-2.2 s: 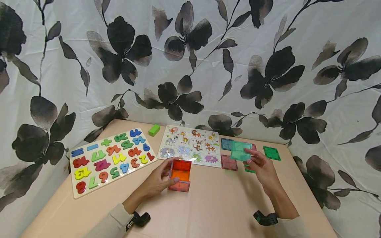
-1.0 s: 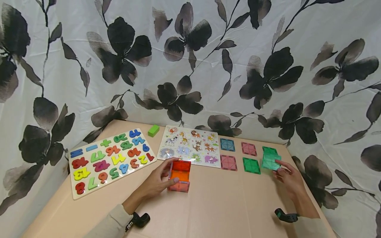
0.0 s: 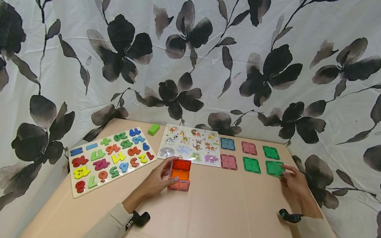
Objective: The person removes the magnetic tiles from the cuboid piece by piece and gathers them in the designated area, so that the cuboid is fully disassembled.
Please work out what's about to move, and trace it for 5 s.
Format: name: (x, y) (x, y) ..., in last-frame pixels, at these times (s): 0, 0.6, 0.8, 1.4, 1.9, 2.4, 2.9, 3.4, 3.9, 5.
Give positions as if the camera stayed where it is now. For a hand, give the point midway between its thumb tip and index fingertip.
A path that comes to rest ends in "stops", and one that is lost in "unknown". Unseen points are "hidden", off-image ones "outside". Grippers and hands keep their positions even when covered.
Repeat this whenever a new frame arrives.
pink square magnetic tile: (179, 186) (179, 186) (179, 186) (179, 186) (179, 186) (179, 185) (186, 183) (206, 178) (222, 177) (228, 179)
right hand: (285, 171) (272, 161) (260, 159) (217, 165) (187, 183) (178, 188) (191, 185) (211, 180) (227, 179) (217, 176)

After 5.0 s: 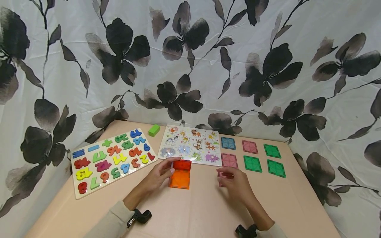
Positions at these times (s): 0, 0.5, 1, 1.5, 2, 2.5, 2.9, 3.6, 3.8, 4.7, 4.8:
red square magnetic tile: (182, 165) (182, 165) (182, 165) (182, 164) (188, 162) (206, 161) (224, 166) (252, 177) stops
right hand: (217, 176) (192, 171) (180, 169) (182, 166) (191, 162) (210, 162) (230, 167) (259, 179) (262, 181) (252, 181) (246, 179)

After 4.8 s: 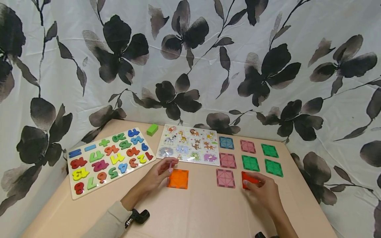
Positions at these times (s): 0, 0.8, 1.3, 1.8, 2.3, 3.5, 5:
orange square magnetic tile: (178, 179) (178, 179) (179, 179) (179, 180) (180, 180) (190, 177) (251, 174)
light purple square magnetic tile: (170, 173) (170, 173) (170, 173) (170, 173) (170, 174) (169, 174) (186, 181)
left hand: (174, 166) (174, 166) (175, 166) (175, 166) (175, 166) (173, 166) (182, 184)
right hand: (245, 179) (193, 177) (182, 180) (181, 180) (182, 179) (194, 174) (255, 169)

